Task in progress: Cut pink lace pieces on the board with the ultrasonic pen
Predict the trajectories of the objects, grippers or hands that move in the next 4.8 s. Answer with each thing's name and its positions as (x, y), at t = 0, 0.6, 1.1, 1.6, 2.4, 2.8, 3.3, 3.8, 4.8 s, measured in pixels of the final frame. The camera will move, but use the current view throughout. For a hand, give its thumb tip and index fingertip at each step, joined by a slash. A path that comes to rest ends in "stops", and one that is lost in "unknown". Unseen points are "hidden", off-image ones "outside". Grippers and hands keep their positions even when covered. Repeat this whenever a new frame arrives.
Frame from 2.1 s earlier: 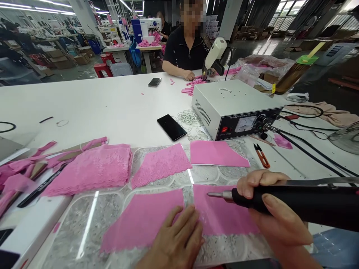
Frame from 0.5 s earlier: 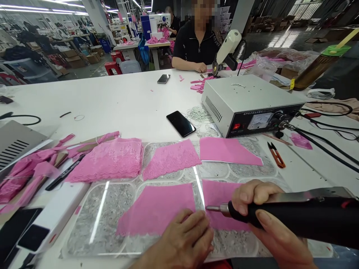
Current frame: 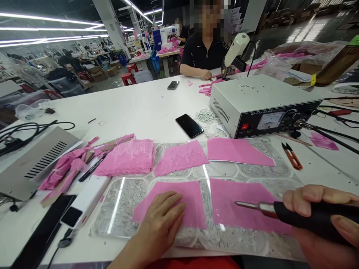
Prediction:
black ultrasonic pen: outside outside outside (316, 218) stops
layered pink lace panel: (175, 203) (184, 209) (184, 209) (184, 209) (173, 217) (174, 221) (181, 213) (180, 191) hidden
layered pink lace panel: (250, 207) (251, 211) (257, 214) (173, 197) (164, 199) (162, 203) (166, 207) (155, 194) hidden
left hand: (179, 209)/(187, 205) (282, 207)/(283, 213) (291, 210)/(292, 212) (149, 192)/(149, 195) (137, 203)/(140, 210) (134, 208)/(138, 216) (135, 226)/(139, 222) (125, 176)/(126, 183) (154, 183)/(160, 182)

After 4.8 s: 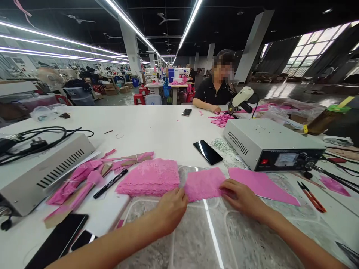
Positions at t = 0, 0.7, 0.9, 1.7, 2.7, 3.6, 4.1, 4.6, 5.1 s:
pink lace piece: (204, 183) (208, 187) (204, 186) (209, 194) (204, 193) (204, 190) (207, 195) (188, 212) (182, 242)
left hand: (177, 209)/(184, 209) (187, 191)/(187, 198) (186, 191)/(186, 196) (178, 199)/(181, 202) (177, 197)/(182, 197) (185, 187)/(184, 188) (177, 206)/(187, 208) (150, 242)/(162, 248) (135, 251)/(155, 248)
right hand: (223, 193)/(219, 192) (217, 198)/(216, 195) (213, 193)/(208, 189) (241, 210)/(234, 204) (219, 201)/(213, 202) (222, 202)/(212, 199) (232, 207)/(222, 205) (222, 221)/(211, 214) (235, 209)/(231, 209)

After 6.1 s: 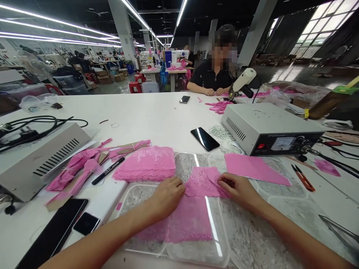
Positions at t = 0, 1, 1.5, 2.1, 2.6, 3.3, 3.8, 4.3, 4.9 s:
pink lace piece: (205, 182) (213, 178) (214, 180) (214, 180) (211, 179) (240, 171) (287, 190) (295, 219) (291, 225)
left hand: (180, 189)/(180, 197) (177, 183)/(179, 189) (177, 183)/(178, 187) (175, 183)/(176, 192) (182, 185)/(185, 189) (226, 190)/(214, 175) (231, 189)/(235, 192) (235, 205)/(244, 207) (223, 172)/(225, 175)
right hand: (219, 180)/(219, 186) (187, 188)/(185, 187) (185, 183)/(184, 187) (187, 176)/(189, 182) (211, 157)/(212, 163) (260, 146)/(254, 153) (328, 189)/(323, 195) (342, 250)/(345, 261) (269, 176)/(261, 178)

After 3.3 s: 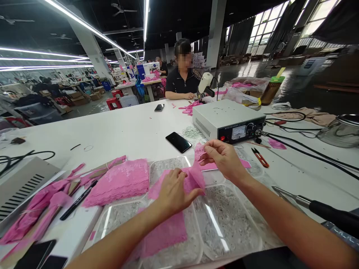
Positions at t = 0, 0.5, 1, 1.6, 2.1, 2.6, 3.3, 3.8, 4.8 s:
pink lace piece: (195, 170) (235, 177) (247, 200) (244, 207) (244, 207) (244, 207) (244, 207) (244, 207) (241, 205)
plain pink mesh piece: (213, 166) (213, 166) (213, 166) (213, 166) (215, 158) (216, 157) (244, 191) (246, 197) (234, 193)
left hand: (197, 189)/(186, 178) (201, 187)/(204, 189) (204, 202)/(213, 201) (194, 172)/(198, 174) (207, 166)/(205, 161) (209, 162)/(209, 159) (221, 199)/(221, 205) (222, 204)/(220, 213) (274, 207)/(278, 216)
right hand: (201, 145)/(205, 151) (262, 167)/(264, 173) (289, 215)/(293, 225) (229, 166)/(225, 170) (223, 165)/(220, 167) (214, 165)/(214, 162) (272, 199)/(261, 197) (290, 207)/(277, 202) (298, 210)/(282, 203)

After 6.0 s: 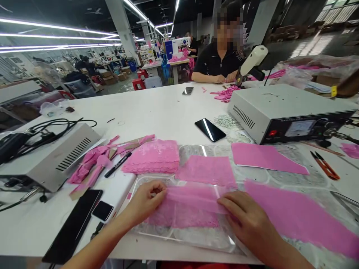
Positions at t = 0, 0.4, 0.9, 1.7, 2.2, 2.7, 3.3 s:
pink lace piece: (185, 217) (185, 217) (191, 212) (193, 210) (190, 211) (194, 213) (187, 210)
plain pink mesh piece: (194, 198) (179, 205) (187, 204) (187, 203) (183, 204) (185, 206) (183, 203)
left hand: (170, 191)/(166, 196) (146, 207)/(147, 216) (158, 208)/(166, 198) (162, 218)/(167, 217) (149, 222)/(157, 216) (147, 221)/(152, 223) (146, 220)/(152, 220)
right hand: (232, 205)/(219, 203) (212, 220)/(200, 220) (213, 184)/(211, 190) (222, 212)/(216, 214) (225, 225)/(217, 224) unknown

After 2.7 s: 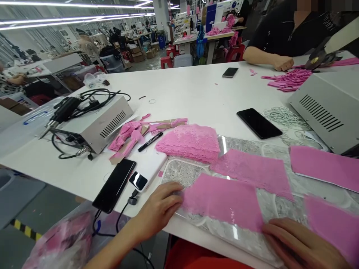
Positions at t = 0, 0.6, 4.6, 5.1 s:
pink lace piece: (222, 205) (216, 201) (210, 186) (210, 186)
plain pink mesh piece: (223, 200) (215, 196) (208, 183) (208, 183)
cardboard and pink strip bundle: (167, 124) (167, 124) (150, 114) (160, 133)
left hand: (179, 201)/(183, 204) (178, 200)/(183, 201) (156, 108)/(159, 110) (161, 122)/(164, 120)

